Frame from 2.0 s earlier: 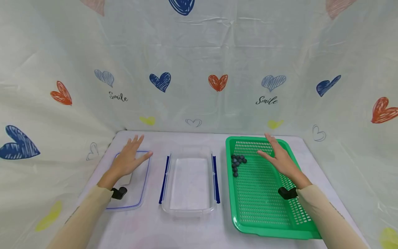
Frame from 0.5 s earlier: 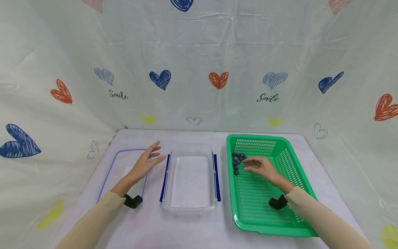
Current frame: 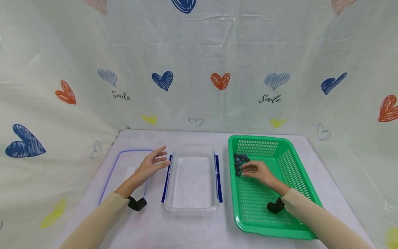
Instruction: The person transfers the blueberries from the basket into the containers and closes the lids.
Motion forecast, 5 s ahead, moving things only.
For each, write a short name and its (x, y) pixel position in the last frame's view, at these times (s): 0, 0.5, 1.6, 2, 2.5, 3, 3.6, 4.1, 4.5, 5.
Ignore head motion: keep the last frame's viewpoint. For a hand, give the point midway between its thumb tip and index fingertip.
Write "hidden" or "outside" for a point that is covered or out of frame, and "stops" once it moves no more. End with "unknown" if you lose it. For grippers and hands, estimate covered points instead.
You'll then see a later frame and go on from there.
dark blueberry: (238, 174) (238, 174) (238, 173) (239, 173) (239, 171) (240, 166) (243, 156) (242, 149) (238, 147) (230, 144)
left hand: (165, 155) (169, 159) stops
right hand: (241, 173) (240, 174) (237, 177) (237, 177) (239, 173) (240, 169) (243, 158) (243, 151) (239, 149) (232, 146)

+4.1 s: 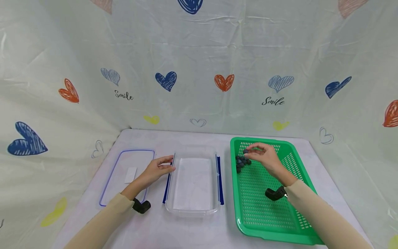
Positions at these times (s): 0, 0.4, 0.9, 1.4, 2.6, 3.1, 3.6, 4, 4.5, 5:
dark blueberry: (246, 151) (242, 149) (234, 146) (225, 145) (202, 152) (191, 172) stops
right hand: (245, 154) (242, 151) (235, 148) (225, 147) (204, 154) (202, 157) (206, 152) (214, 148) (227, 146) (238, 152)

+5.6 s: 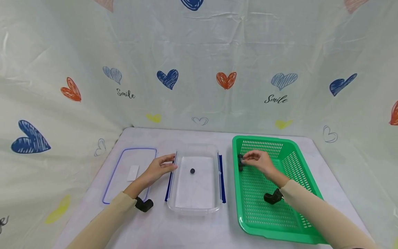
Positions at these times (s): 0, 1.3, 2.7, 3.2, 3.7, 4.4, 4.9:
dark blueberry: (241, 169) (241, 168) (242, 168) (244, 164) (245, 157) (248, 149) (246, 144)
right hand: (243, 160) (241, 170) (241, 171) (244, 167) (245, 160) (248, 151) (247, 146)

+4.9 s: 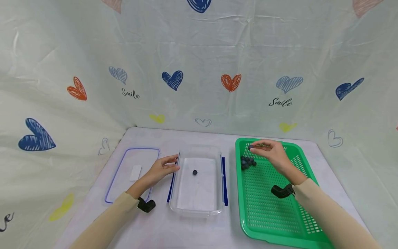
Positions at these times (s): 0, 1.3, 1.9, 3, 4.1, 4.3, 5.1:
dark blueberry: (250, 147) (227, 143) (216, 148) (201, 167) stops
right hand: (251, 149) (227, 143) (216, 149) (211, 155) (228, 146) (233, 146) (249, 149)

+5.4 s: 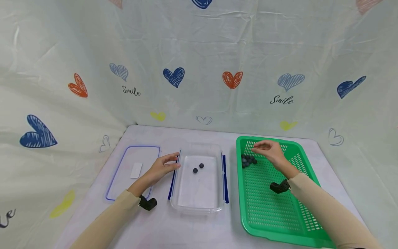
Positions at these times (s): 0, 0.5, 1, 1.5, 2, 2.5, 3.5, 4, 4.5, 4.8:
dark blueberry: (255, 162) (255, 162) (255, 162) (254, 160) (255, 160) (255, 160) (259, 154) (262, 151) (265, 145) (265, 143)
right hand: (253, 149) (255, 153) (256, 157) (255, 161) (255, 162) (255, 163) (259, 156) (262, 153) (265, 148) (266, 145)

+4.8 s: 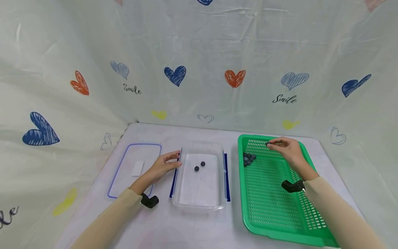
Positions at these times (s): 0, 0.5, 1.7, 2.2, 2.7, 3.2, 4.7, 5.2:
dark blueberry: (267, 143) (264, 141) (246, 136) (236, 136) (227, 139) (218, 142) (206, 167) (206, 167)
right hand: (268, 145) (264, 143) (246, 137) (236, 137) (226, 140) (218, 144) (214, 148) (224, 145)

